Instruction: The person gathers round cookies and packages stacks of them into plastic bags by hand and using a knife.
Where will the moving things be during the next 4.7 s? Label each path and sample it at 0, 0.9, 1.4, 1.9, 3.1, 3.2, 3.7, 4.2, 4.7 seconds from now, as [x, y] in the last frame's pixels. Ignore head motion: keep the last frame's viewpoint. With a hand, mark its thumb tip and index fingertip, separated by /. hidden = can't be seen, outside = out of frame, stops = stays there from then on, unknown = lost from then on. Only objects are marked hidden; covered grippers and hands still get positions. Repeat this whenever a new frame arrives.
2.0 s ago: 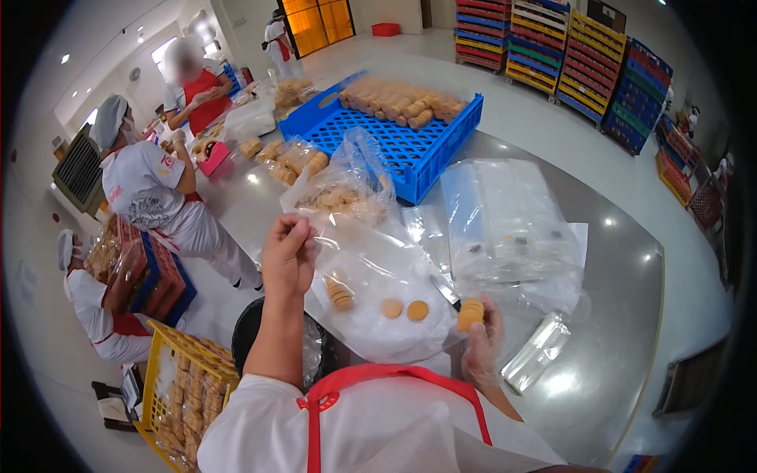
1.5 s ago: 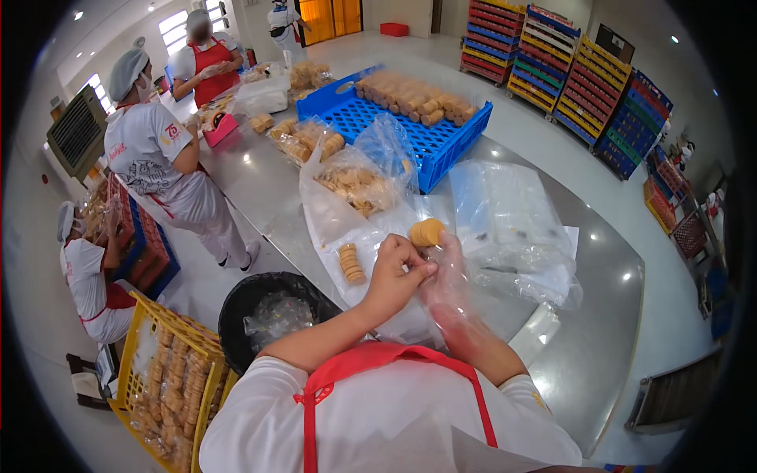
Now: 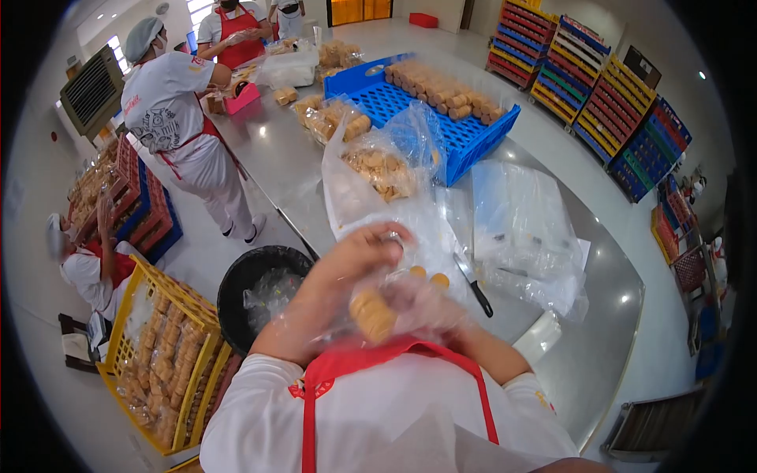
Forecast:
stack of round cookies: [371, 315] [382, 207] [377, 198] [362, 288] [282, 267] [285, 267] [292, 275] [301, 279] [315, 278]
clear plastic bag: [384, 284] [380, 179] [397, 222] [401, 297] [289, 259] [291, 260] [302, 272] [311, 276] [326, 278]
small stack of round cookies: [439, 281] [439, 281] [439, 281] [439, 281] [437, 282] [437, 280] [436, 277] [415, 276] [412, 276]
left hand: [397, 264]/[407, 238] [375, 208]/[374, 186] [424, 247]/[401, 212] [354, 261]/[359, 253] [239, 244]/[275, 249] [244, 243]/[278, 250] [252, 248]/[285, 253] [266, 248]/[295, 259] [279, 244]/[310, 254]
right hand: [380, 331]/[360, 290] [377, 236]/[395, 191] [376, 233]/[388, 190] [373, 294]/[363, 271] [438, 285]/[440, 280] [436, 285]/[440, 280] [431, 283]/[436, 275] [414, 283]/[416, 269] [430, 276]/[427, 269]

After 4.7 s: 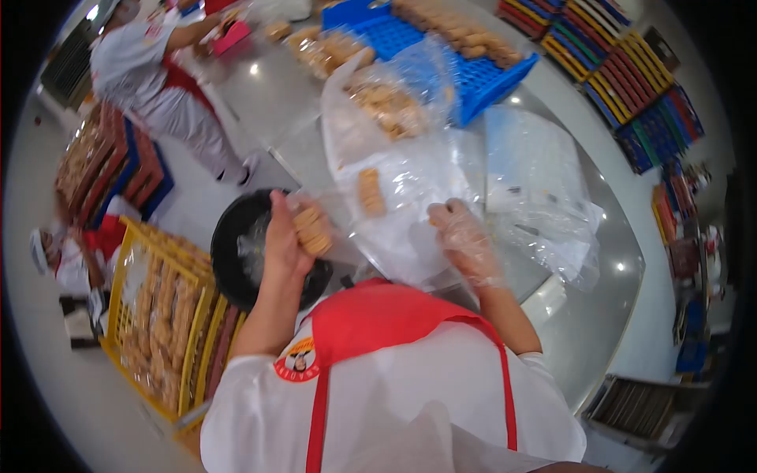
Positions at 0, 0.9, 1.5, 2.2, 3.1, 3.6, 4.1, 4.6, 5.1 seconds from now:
stack of round cookies: [312, 231] [331, 244] [340, 249] [333, 250] [341, 253] [348, 255] [368, 279] [374, 283] [370, 267]
clear plastic bag: [324, 231] [363, 238] [372, 251] [373, 259] [378, 261] [391, 270] [402, 271] [407, 268] [407, 254]
small stack of round cookies: [423, 226] [415, 232] [403, 249] [391, 262] [386, 259] [373, 261] [382, 246] [377, 241] [382, 226]
small stack of round cookies: [417, 233] [411, 248] [403, 265] [391, 275] [388, 268] [373, 269] [374, 254] [374, 252] [377, 241]
left hand: [269, 193]/[306, 203] [291, 204]/[330, 213] [312, 225]/[338, 220] [355, 291]/[335, 227] [374, 302]/[344, 231] [377, 310]/[361, 231] [391, 267]/[378, 215] [393, 253]/[386, 226] [373, 203]/[391, 217]
right hand: [441, 228]/[438, 220] [408, 267]/[415, 218] [401, 281]/[400, 238] [407, 272]/[390, 254] [412, 277]/[395, 262] [406, 294]/[385, 267] [410, 276]/[390, 245] [467, 244]/[412, 238] [448, 226]/[416, 229]

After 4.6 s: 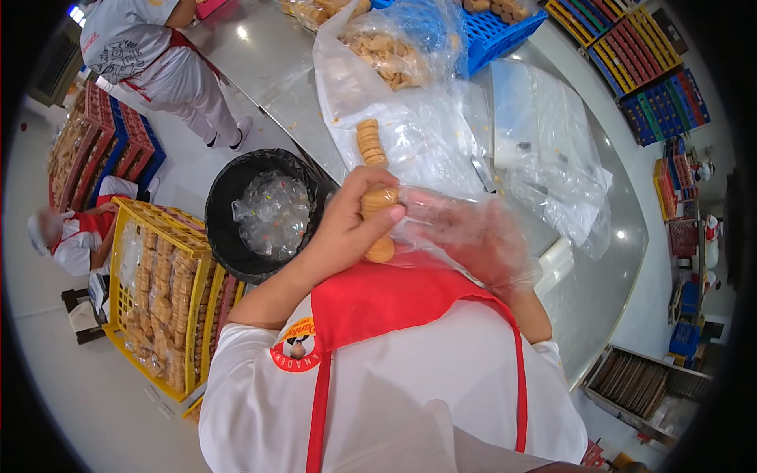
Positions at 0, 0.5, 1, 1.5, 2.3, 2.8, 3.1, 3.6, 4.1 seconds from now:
stack of round cookies: [378, 245] [374, 226] [370, 225] [374, 233] [387, 234] [371, 228] [375, 258] [401, 217] [434, 207]
clear plastic bag: [416, 227] [415, 211] [412, 209] [416, 233] [431, 217] [416, 225] [419, 254] [433, 212] [448, 204]
small stack of round cookies: [381, 196] [386, 180] [380, 176] [387, 177] [399, 179] [388, 187] [383, 228] [400, 186] [439, 179]
small stack of round cookies: [377, 209] [380, 197] [375, 193] [381, 194] [392, 197] [380, 202] [375, 239] [398, 199] [435, 192]
left hand: [399, 210]/[391, 180] [375, 154]/[396, 170] [379, 259]/[386, 153] [383, 226]/[411, 199] [388, 256]/[401, 162] [377, 258]/[381, 152] [372, 270]/[392, 199] [406, 240]/[413, 174] [430, 222]/[443, 158]
right hand: [487, 200]/[422, 193] [463, 180]/[425, 183] [472, 160]/[417, 174] [427, 277]/[398, 226] [491, 157]/[421, 174] [487, 236]/[440, 218] [450, 298]/[406, 253] [525, 221]/[508, 207] [521, 229]/[517, 217]

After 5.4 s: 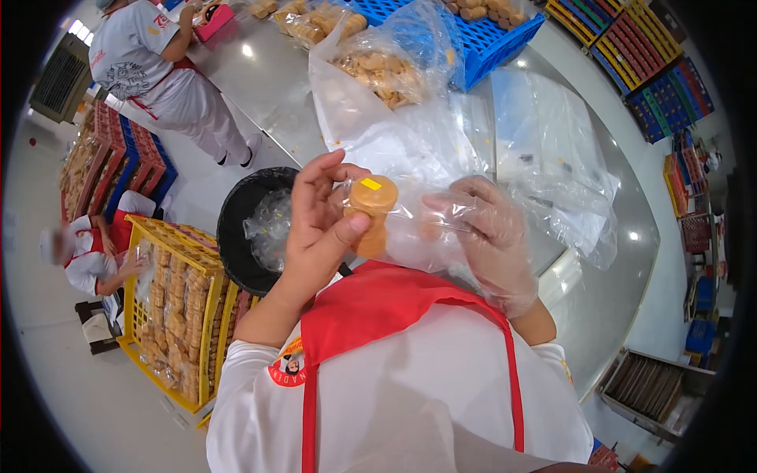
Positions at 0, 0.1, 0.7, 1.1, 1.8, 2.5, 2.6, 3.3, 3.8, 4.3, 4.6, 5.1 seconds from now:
clear cookie wrapper with yellow sticker: [384, 215] [377, 215] [382, 237] [391, 236] [402, 235] [394, 231] [375, 218] [358, 207] [367, 221] [358, 228] [353, 225] [360, 224]
short stack of golden cookies: [374, 195] [362, 198] [367, 219] [380, 218] [402, 217] [422, 216] [450, 206] [431, 170] stops
short stack of golden cookies: [373, 222] [362, 224] [364, 244] [375, 242] [389, 242] [380, 224] [355, 207] [332, 199] [358, 211] [346, 226] [339, 210] [349, 208]
short stack of golden cookies: [370, 245] [361, 244] [361, 265] [369, 263] [385, 261] [374, 253] [355, 238] [337, 232] [355, 242] [344, 250] [331, 242] [344, 241]
left hand: [368, 221]/[341, 153] [355, 224]/[330, 167] [350, 242]/[338, 214] [358, 232]/[351, 217] [388, 227]/[380, 204] [369, 214]/[360, 191] [339, 196]/[331, 178] [309, 185]/[312, 179] [340, 192]/[340, 181] [342, 203]/[341, 183] [327, 257]/[337, 187] [332, 257]/[353, 189]
right hand: [452, 236]/[428, 204] [445, 245]/[418, 210] [403, 251]/[397, 226] [407, 249]/[406, 218] [411, 244]/[413, 214] [438, 231]/[434, 208] [456, 220]/[462, 198] [426, 227]/[410, 214] [405, 244]/[378, 223] [372, 259]/[344, 213] [374, 231]/[359, 202] [365, 239]/[362, 190]

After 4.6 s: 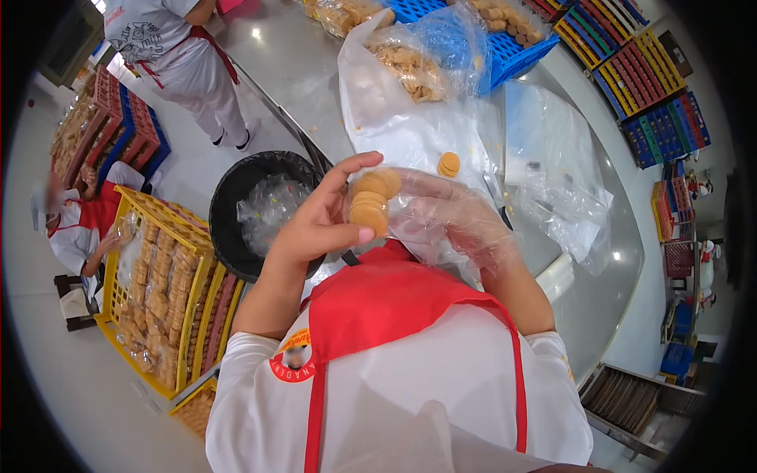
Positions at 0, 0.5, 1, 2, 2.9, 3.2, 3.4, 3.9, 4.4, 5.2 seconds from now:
clear cookie wrapper with yellow sticker: [388, 203] [393, 205] [407, 195] [412, 202] [412, 209] [415, 215] [374, 197] [330, 179] [329, 188] [379, 207]
short stack of golden cookies: [378, 186] [386, 186] [403, 172] [413, 185] [410, 197] [414, 205] [466, 198] [475, 167] [474, 176] [474, 176]
short stack of golden cookies: [368, 216] [376, 218] [397, 199] [396, 213] [388, 221] [391, 222] [361, 205] [317, 196] [325, 200] [364, 217]
left hand: [368, 230]/[381, 162] [366, 232]/[392, 167] [392, 216]/[395, 184] [384, 193]/[385, 177] [386, 195]/[385, 194] [390, 196]/[391, 191] [355, 175]/[360, 173] [298, 168]/[309, 164] [307, 173]/[318, 168] [356, 184]/[351, 151]
right hand: [418, 207]/[394, 181] [405, 215]/[397, 171] [410, 214]/[411, 160] [427, 204]/[423, 177] [410, 224]/[421, 179] [417, 229]/[425, 187] [466, 216]/[479, 175] [480, 178]/[480, 161] [485, 179]/[487, 161] [401, 229]/[381, 211]

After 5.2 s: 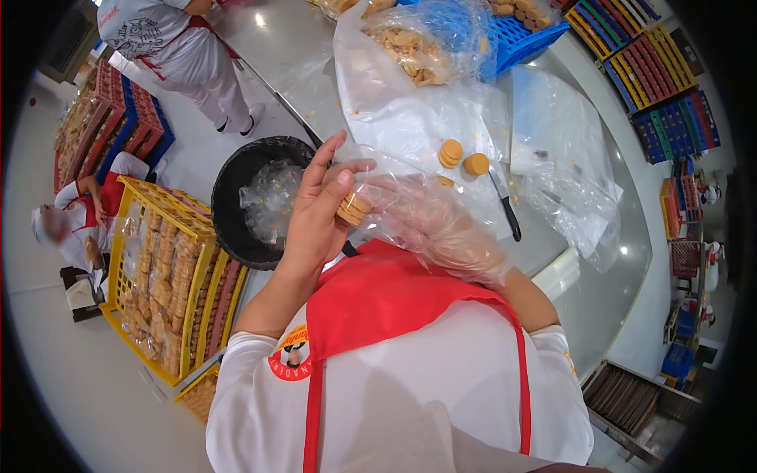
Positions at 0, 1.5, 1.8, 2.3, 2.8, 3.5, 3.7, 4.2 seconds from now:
clear cookie wrapper with yellow sticker: [373, 195] [280, 174] [287, 191] hidden hidden hidden hidden hidden
short stack of golden cookies: [354, 207] [463, 177] [458, 181] [408, 192] [415, 197] [408, 189] [361, 167] [324, 168]
left hand: [345, 172]/[342, 137] [263, 178]/[255, 154] [266, 202]/[255, 184] [401, 216]/[411, 171] [412, 219]/[422, 178] [405, 212]/[409, 170] [366, 189]/[358, 148] [332, 186]/[318, 148]
right hand: [393, 220]/[372, 201] [482, 183]/[465, 158] [478, 189]/[459, 164] [426, 193]/[404, 180] [434, 199]/[413, 189] [467, 187]/[458, 179] [510, 208]/[510, 198] [523, 224]/[524, 212]

